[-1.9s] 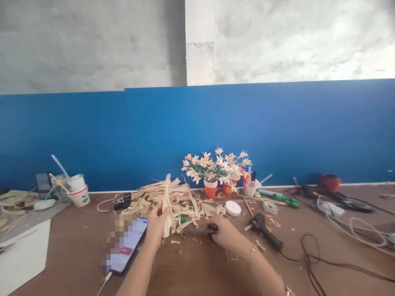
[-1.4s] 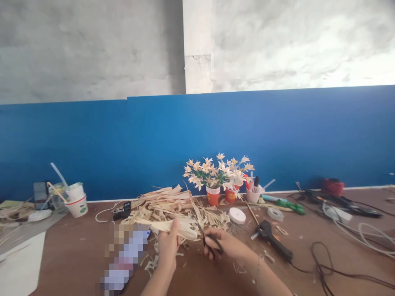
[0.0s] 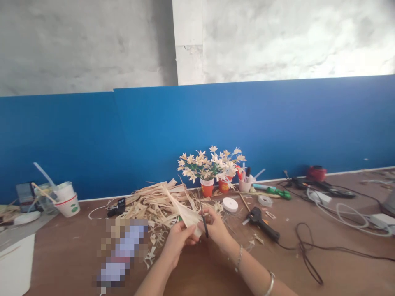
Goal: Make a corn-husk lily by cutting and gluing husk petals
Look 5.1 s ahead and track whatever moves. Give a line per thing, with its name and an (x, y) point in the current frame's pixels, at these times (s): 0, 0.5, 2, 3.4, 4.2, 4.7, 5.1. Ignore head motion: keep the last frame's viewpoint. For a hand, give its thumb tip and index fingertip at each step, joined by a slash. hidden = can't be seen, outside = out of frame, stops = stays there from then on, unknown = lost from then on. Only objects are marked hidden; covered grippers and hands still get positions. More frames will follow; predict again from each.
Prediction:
pale tapered corn husk: (185, 213) (199, 225) (170, 211) (169, 212) (172, 210) (174, 209) (175, 210)
black-handled scissors: (204, 224) (210, 215) (197, 230) (198, 230) (199, 233) (201, 237) (202, 238)
left hand: (197, 225)/(197, 224) (204, 232)/(206, 230) (184, 215)/(182, 215) (181, 214)/(179, 211) (180, 213)/(181, 213) (183, 215)/(183, 216) (184, 216)/(184, 218)
right hand: (196, 224)/(201, 216) (203, 214)/(207, 210) (191, 234)/(194, 234) (193, 237)/(197, 236) (196, 242)/(201, 239) (198, 247)/(203, 243) (197, 249)/(203, 245)

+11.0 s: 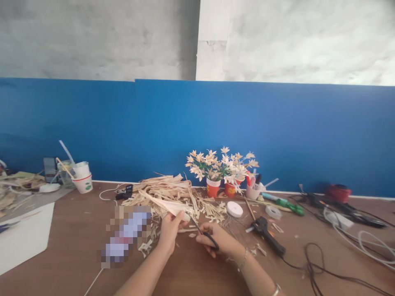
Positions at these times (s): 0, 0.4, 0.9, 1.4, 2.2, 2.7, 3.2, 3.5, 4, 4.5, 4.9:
pale tapered corn husk: (169, 206) (169, 206) (169, 206) (172, 205) (178, 206) (174, 203) (174, 204) (174, 203) (171, 203) stops
left hand: (185, 211)/(183, 210) (184, 210)/(182, 210) (183, 209)/(182, 210) (185, 211)/(184, 211) (186, 217)/(186, 218) (184, 212)/(183, 213) stops
right hand: (195, 238)/(201, 238) (194, 238)/(201, 237) (194, 239)/(201, 238) (199, 244)/(204, 242) (204, 250)/(206, 247) (201, 250)/(203, 246) (201, 250)/(203, 246) (201, 249)/(203, 246) (200, 247)/(203, 244) (198, 245)/(201, 241) (198, 245)/(201, 241)

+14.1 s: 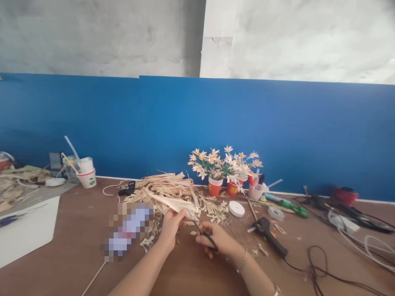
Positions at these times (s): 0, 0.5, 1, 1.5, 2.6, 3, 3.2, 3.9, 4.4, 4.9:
pale tapered corn husk: (177, 205) (178, 209) (179, 210) (179, 211) (179, 199) (176, 199) (179, 199) (183, 200) (185, 202) (174, 202)
left hand: (188, 209)/(185, 208) (192, 213)/(190, 213) (195, 215)/(195, 216) (194, 214)/(193, 216) (184, 209)/(181, 204) (181, 207)/(178, 204) (184, 209)/(180, 205) (186, 211)/(186, 208) (188, 214)/(187, 212) (186, 209)/(182, 207)
right hand: (195, 240)/(199, 237) (195, 238)/(199, 234) (194, 238)/(197, 234) (192, 234)/(197, 233) (201, 244)/(202, 243) (199, 243)/(200, 244) (198, 244)/(199, 243) (199, 243)/(202, 246) (204, 245)/(208, 248) (200, 232)/(204, 235)

